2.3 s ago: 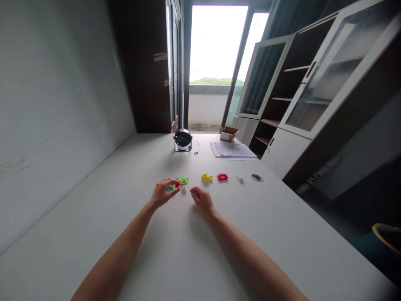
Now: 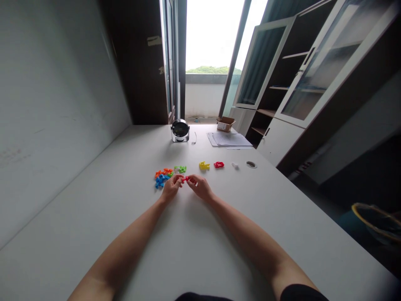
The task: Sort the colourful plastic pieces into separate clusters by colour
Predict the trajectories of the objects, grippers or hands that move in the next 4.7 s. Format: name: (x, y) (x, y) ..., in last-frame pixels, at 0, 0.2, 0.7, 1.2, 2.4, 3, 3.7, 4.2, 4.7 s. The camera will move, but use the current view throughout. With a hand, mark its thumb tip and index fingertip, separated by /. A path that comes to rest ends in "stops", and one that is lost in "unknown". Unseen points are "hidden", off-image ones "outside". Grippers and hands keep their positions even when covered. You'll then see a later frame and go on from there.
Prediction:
red plastic piece: (185, 179) (186, 178) (186, 179) (187, 182) (223, 165) (223, 165) stops
left hand: (183, 178)/(184, 178) (185, 182)/(185, 178) (184, 180)/(186, 181) (184, 181)/(185, 179) (186, 187)/(190, 182) (184, 185)/(188, 182) (177, 183)/(180, 177) (172, 181)/(173, 174) (170, 182)/(174, 175)
right hand: (189, 182)/(187, 180) (189, 181)/(188, 182) (188, 182)/(188, 178) (188, 181)/(188, 181) (220, 165)/(224, 165) (222, 166)/(224, 165) (186, 184)/(182, 174) (188, 185)/(183, 178) (188, 184)/(184, 178)

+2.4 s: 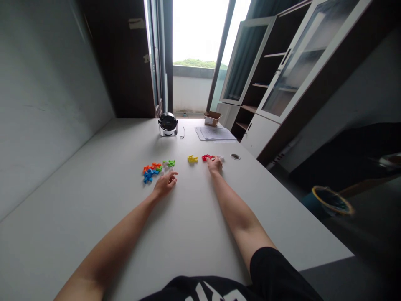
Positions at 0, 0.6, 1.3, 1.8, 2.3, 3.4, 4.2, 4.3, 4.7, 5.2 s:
blue plastic piece: hidden hidden hidden hidden (162, 173) (174, 174) (174, 187) (174, 185) (176, 182) (176, 180)
left hand: (176, 180)/(179, 175) (174, 179)/(177, 176) (166, 177)/(169, 171) (161, 176)/(162, 168) (159, 177)/(163, 170) (172, 177)/(173, 175) (174, 183)/(172, 183) (173, 182)/(172, 182) (173, 185)/(175, 179) (174, 183)/(176, 179)
right hand: (208, 158)/(211, 158) (210, 159)/(211, 158) (175, 177)/(171, 168) (177, 179)/(172, 171) (178, 178)/(173, 172) (177, 176)/(175, 174) (177, 189)/(175, 185) (178, 187)/(177, 184) (178, 181)/(180, 186) (179, 181)/(178, 179)

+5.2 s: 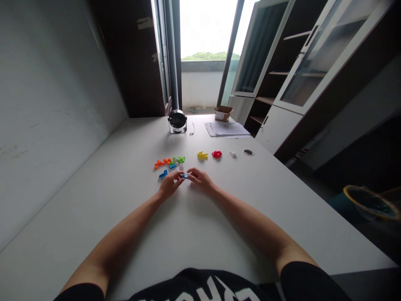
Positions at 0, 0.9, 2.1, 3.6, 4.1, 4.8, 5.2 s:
blue plastic piece: (185, 176) (203, 169) (201, 166) stops
blue plastic piece: (165, 172) (165, 172) (170, 174) (186, 178) stops
left hand: (184, 179)/(185, 174) (183, 180)/(185, 179) (169, 175)/(169, 172) (184, 181)/(186, 173) stops
right hand: (189, 176)/(187, 175) (210, 167)/(202, 165) (197, 174)/(194, 175) (189, 177)/(188, 176) (190, 179)/(188, 173) (189, 178)/(188, 178) (189, 181)/(187, 174)

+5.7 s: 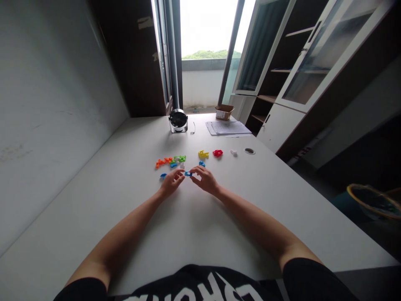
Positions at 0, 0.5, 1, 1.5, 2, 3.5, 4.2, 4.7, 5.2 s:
blue plastic piece: (188, 174) (206, 164) stops
blue plastic piece: (164, 176) (164, 176) (164, 176) (164, 176) hidden (184, 180) (185, 182) stops
left hand: (184, 177)/(185, 172) (184, 179)/(186, 177) (185, 180)/(187, 178) (185, 180)/(187, 179) (173, 175)/(178, 174) (181, 182)/(184, 176) (180, 183)/(184, 180) (181, 181)/(183, 180) (184, 182)/(185, 182)
right hand: (192, 176)/(190, 174) (209, 164)/(210, 162) (207, 165)/(206, 162) (204, 169)/(200, 164) (204, 168)/(202, 166) (190, 182)/(186, 179) stops

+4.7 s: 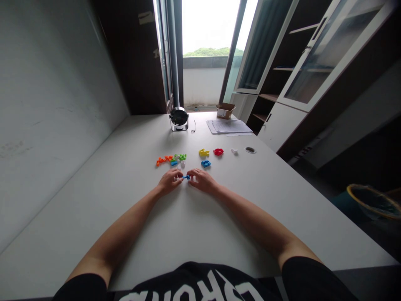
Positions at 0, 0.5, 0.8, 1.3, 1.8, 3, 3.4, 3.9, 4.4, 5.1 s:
blue plastic piece: (187, 177) (187, 179) (188, 175) (187, 176) (188, 173) (188, 174) (190, 173) (209, 156) (207, 160) (206, 159)
right hand: (190, 182)/(187, 177) (190, 181)/(189, 179) (190, 179)/(191, 176) (189, 176)/(192, 178) (191, 175)/(189, 168) (190, 179)/(187, 172) (193, 176)/(189, 171) (210, 158)/(210, 154) (209, 160)/(210, 158) (208, 160)/(210, 161)

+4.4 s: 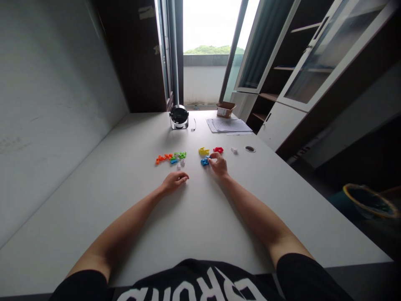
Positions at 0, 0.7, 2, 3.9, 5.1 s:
blue plastic piece: (207, 159) (206, 157) (195, 156) (208, 157) (211, 159)
right hand: (209, 159)/(211, 157) (209, 159)/(210, 159) (200, 163)/(198, 157) (206, 157)/(204, 155) (207, 157)/(205, 157)

